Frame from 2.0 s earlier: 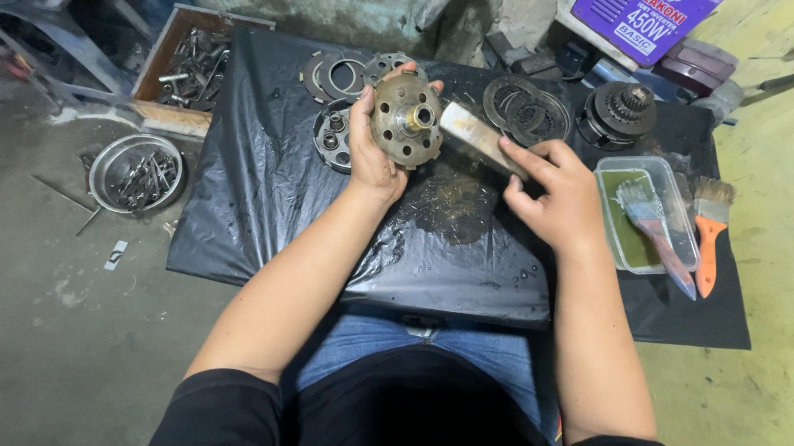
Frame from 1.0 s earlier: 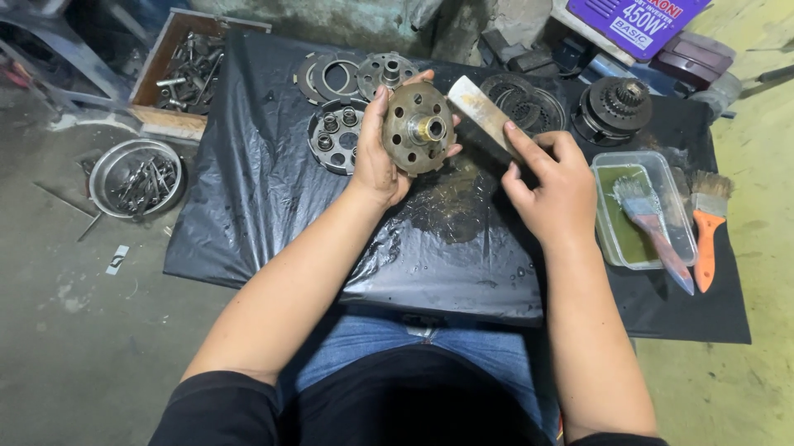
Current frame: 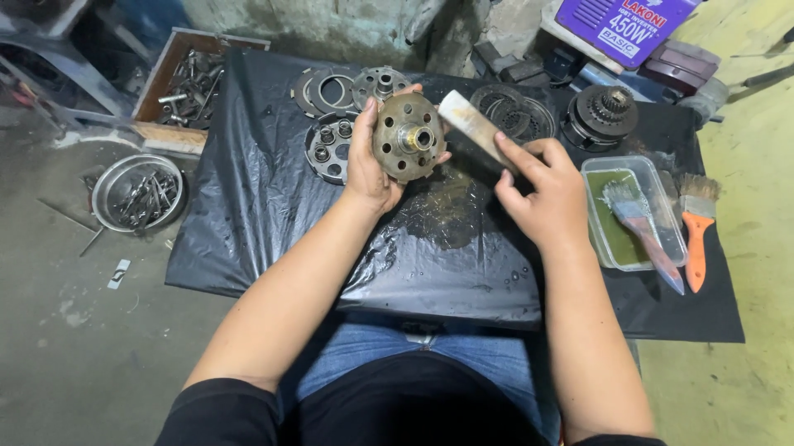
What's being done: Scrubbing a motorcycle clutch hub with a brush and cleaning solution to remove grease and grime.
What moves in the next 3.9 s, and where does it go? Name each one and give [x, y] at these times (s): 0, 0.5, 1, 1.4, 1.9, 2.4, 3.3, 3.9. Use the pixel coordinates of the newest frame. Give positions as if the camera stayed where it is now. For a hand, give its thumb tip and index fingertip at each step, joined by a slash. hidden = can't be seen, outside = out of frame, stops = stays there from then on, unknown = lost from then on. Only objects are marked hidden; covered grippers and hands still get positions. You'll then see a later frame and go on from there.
round metal clutch hub with holes: [408, 136] [414, 141] [421, 147] [423, 148] [424, 148] [421, 147] [420, 144] [393, 127]
wooden wire brush: [480, 131] [474, 135] [474, 136] [479, 124] [480, 126] [479, 129] [473, 134] [434, 164]
left hand: [371, 101]/[418, 89] [381, 99]/[429, 91] [394, 101]/[431, 104] [397, 104]/[438, 102] [400, 107]/[433, 104] [396, 106]/[433, 102] [393, 104]/[431, 98] [350, 102]/[390, 80]
right hand: [507, 173]/[500, 138] [501, 174]/[494, 143] [500, 174]/[491, 146] [505, 166]/[500, 136] [506, 168]/[501, 138] [505, 169]/[499, 140] [499, 171]/[492, 142] [466, 197]/[448, 164]

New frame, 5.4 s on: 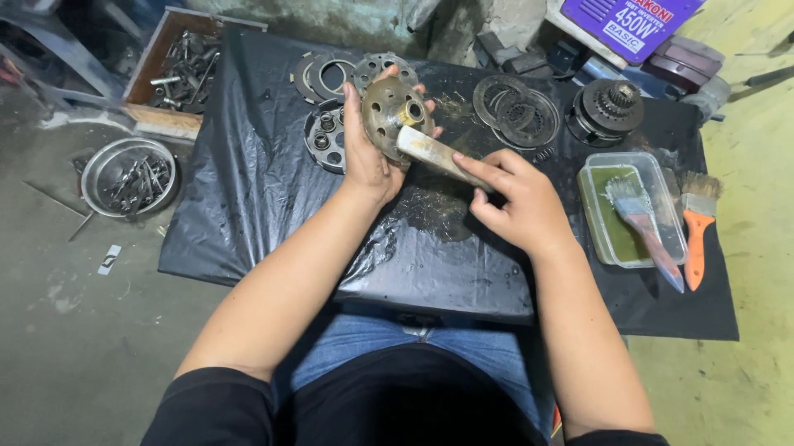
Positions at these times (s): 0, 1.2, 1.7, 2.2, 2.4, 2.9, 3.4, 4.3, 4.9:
round metal clutch hub with holes: [396, 116] [421, 134] [419, 134] [426, 141] [416, 129] stops
wooden wire brush: [445, 159] [468, 133] stops
left hand: [345, 86]/[396, 67] [403, 96]/[437, 84] [400, 95]/[439, 88] [408, 100]/[448, 90] [386, 90]/[429, 81] [388, 90]/[434, 84] stops
right hand: [480, 191]/[458, 159] [495, 178]/[482, 137] stops

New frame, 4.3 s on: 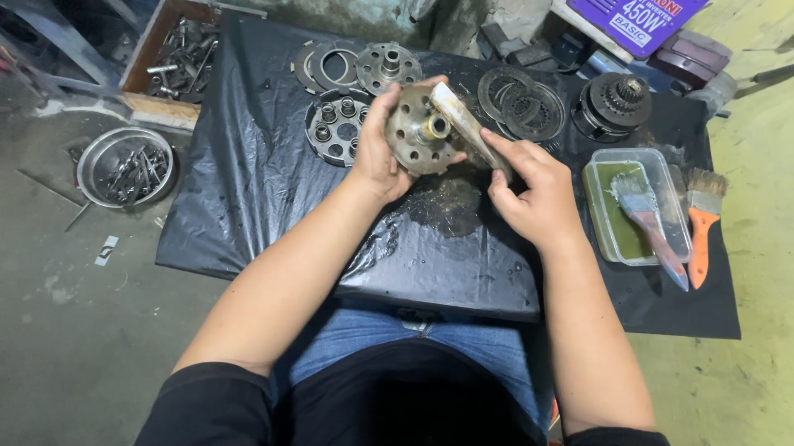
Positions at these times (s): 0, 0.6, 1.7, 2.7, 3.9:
round metal clutch hub with holes: [421, 129] [419, 127] [426, 135] [387, 108] [390, 114]
wooden wire brush: [470, 129] [472, 129] [466, 127] [431, 145] [439, 132]
left hand: [396, 84]/[439, 79] [391, 84]/[440, 80] [409, 91]/[445, 81] [351, 91]/[378, 58] [365, 90]/[380, 61]
right hand: [498, 170]/[484, 136] [502, 174]/[487, 134] [493, 175]/[482, 134] [459, 191]/[445, 155] [462, 183]/[452, 148]

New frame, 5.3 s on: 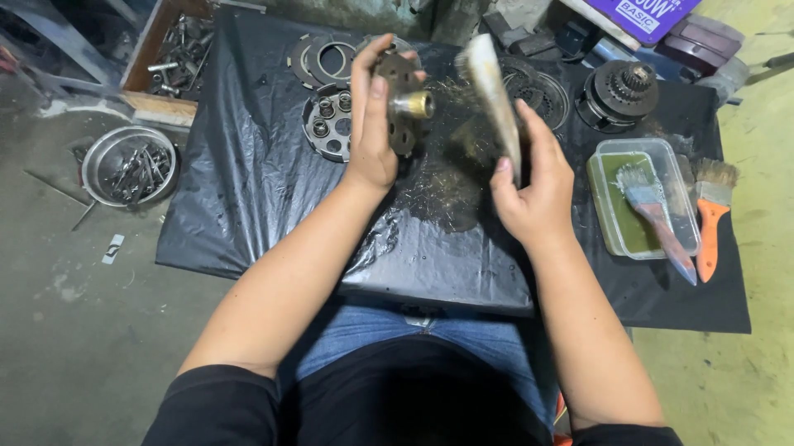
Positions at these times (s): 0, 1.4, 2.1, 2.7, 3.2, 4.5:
round metal clutch hub with holes: [399, 104] [452, 134] [457, 135] [457, 136] [466, 135] [429, 127]
wooden wire brush: [496, 104] [489, 152] [479, 152] [513, 132] [505, 137] [514, 119]
left hand: [380, 84]/[392, 43] [453, 139]/[463, 79] [446, 133]/[467, 82] [445, 121]/[467, 77] [466, 160]/[477, 91] [390, 77]/[459, 75]
right hand: [506, 161]/[522, 107] [474, 188]/[461, 150] [478, 192]/[466, 141] [469, 172]/[479, 143] [468, 164]/[483, 137] [482, 169]/[498, 119]

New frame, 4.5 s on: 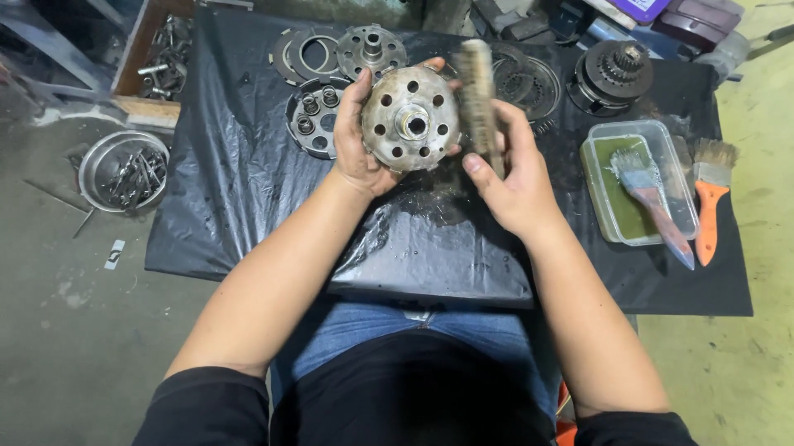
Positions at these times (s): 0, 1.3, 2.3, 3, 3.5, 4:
round metal clutch hub with holes: [411, 119] [425, 132] [430, 137] stops
wooden wire brush: [481, 108] [736, 150] [695, 148] stops
blue and pink paintbrush: [651, 202] [651, 202] [662, 203] [681, 146] outside [733, 168]
left hand: [367, 70]/[440, 64] [399, 87]/[462, 86] [404, 89]/[467, 92] [402, 91]/[469, 89] [408, 92]/[470, 94] [409, 91]/[471, 95]
right hand: [466, 160]/[482, 107] [745, 179]/[744, 164] [656, 244]/[678, 222] [651, 150]/[664, 141] [784, 130]/[774, 128] [708, 165]/[701, 154]

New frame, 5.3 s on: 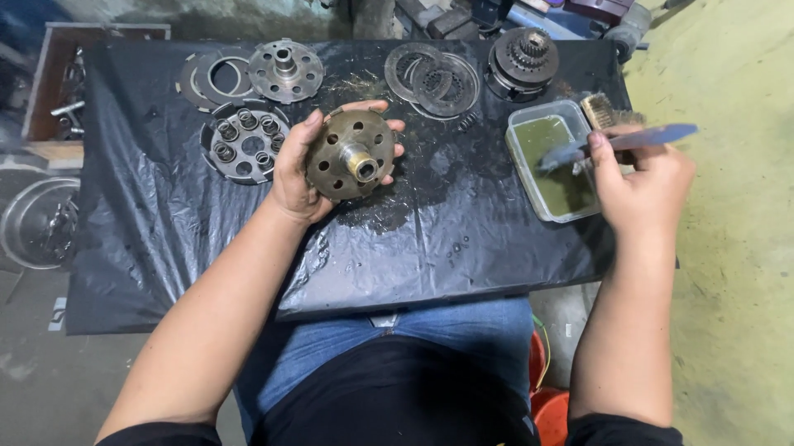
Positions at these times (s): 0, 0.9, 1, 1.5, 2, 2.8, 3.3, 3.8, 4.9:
blue and pink paintbrush: [617, 142] [615, 149] [614, 150] [621, 159] [631, 158] [638, 156] [640, 157] [644, 160] [648, 135]
right hand: [600, 138]/[600, 139] [602, 142]/[605, 142] [602, 144]/[604, 144] [609, 154]/[603, 154] [622, 146]/[619, 147] [627, 134]/[621, 133] [630, 135]/[629, 140] [640, 136]/[634, 150] [645, 132]/[646, 118]

